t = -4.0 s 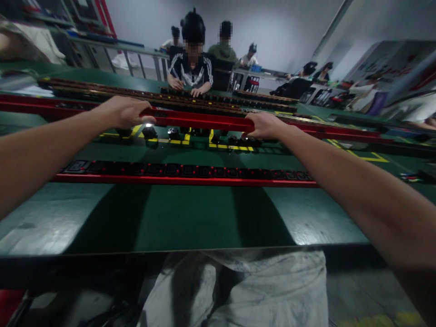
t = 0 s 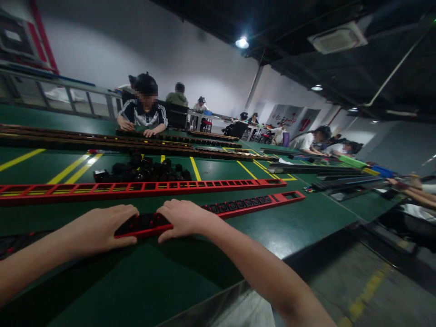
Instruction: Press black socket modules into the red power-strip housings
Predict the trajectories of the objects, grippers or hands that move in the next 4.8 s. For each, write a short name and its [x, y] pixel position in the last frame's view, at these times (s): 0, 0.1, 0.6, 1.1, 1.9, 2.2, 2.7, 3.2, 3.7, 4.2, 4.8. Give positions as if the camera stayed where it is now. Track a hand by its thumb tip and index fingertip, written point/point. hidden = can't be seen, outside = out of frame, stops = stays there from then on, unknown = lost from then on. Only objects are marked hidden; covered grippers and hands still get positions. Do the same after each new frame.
red housing with black sockets: [142, 224] [145, 223] [163, 231] [186, 218] [200, 212] [190, 211] stops
left hand: [135, 238]/[137, 225] [134, 238]/[138, 224] [132, 247]/[147, 220] [129, 228]/[133, 211] [97, 199]/[82, 210] [93, 196]/[78, 209] [79, 207]/[83, 209] [77, 206]/[83, 208] [79, 210]/[83, 209] [82, 210]/[84, 210] [101, 210]/[103, 208]
right hand: [158, 240]/[160, 217] [153, 241]/[160, 219] [212, 241]/[213, 220] [265, 225]/[259, 212] [154, 211]/[153, 198] [116, 224]/[113, 206] [120, 225]/[111, 208] [120, 225]/[112, 208] [119, 225]/[111, 208] stops

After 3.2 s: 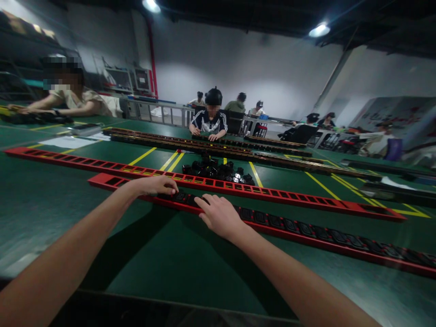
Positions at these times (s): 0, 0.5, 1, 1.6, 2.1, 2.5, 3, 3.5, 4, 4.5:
left hand: [175, 192]/[176, 194] [177, 195]/[177, 195] [179, 195]/[177, 196] [189, 198]/[188, 197] [187, 194]/[188, 197] [188, 194]/[188, 197] [190, 198]/[188, 198] [192, 198]/[189, 197] [196, 204]/[200, 200] [196, 206]/[199, 199]

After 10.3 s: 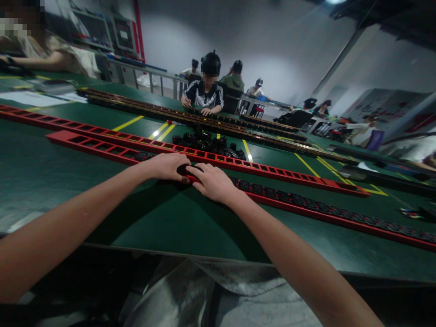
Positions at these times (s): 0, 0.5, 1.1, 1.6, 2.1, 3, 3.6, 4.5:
right hand: [194, 182]/[186, 167] [194, 183]/[186, 167] [193, 183]/[186, 167] [193, 183]/[186, 167] [193, 183]/[186, 167] [193, 183]/[186, 167] [194, 180]/[196, 172] [196, 182]/[195, 174]

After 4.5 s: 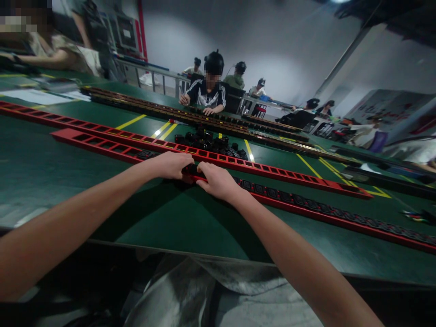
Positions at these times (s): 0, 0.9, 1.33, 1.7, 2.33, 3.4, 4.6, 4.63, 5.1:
red housing with black sockets: [240, 188] [238, 186] [232, 184] [227, 183] [224, 183] [222, 182] [216, 179] stops
left hand: [189, 181]/[190, 171] [192, 180]/[196, 169] [192, 180]/[194, 170] [192, 180]/[191, 171] [191, 181]/[198, 167] [192, 180]/[193, 172] [178, 177]/[180, 166] [179, 177]/[182, 166] [186, 180]/[183, 171]
right hand: [197, 181]/[197, 174] [197, 181]/[191, 170] [196, 181]/[190, 169] [196, 181]/[190, 170] [196, 182]/[190, 169] [195, 182]/[190, 170] [195, 183]/[186, 161] [195, 183]/[186, 160] [194, 183]/[186, 169]

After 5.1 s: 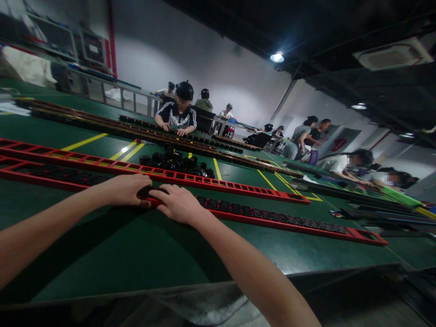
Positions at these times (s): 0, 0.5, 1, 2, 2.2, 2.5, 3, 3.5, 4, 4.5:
red housing with black sockets: [180, 200] [180, 201] [177, 200] [177, 200] [177, 200] [176, 199] [172, 198] stops
left hand: [149, 203]/[147, 193] [149, 203]/[148, 193] [150, 204]/[147, 192] [144, 203]/[143, 191] [130, 198]/[131, 185] [143, 201]/[148, 188] [150, 202]/[152, 191] stops
right hand: [157, 206]/[149, 191] [156, 205]/[149, 190] [157, 206]/[149, 191] [159, 203]/[154, 186] [161, 204]/[156, 185] [160, 203]/[154, 186] [157, 203]/[148, 185] [156, 204]/[147, 186] [156, 203]/[152, 187] [156, 204]/[152, 187]

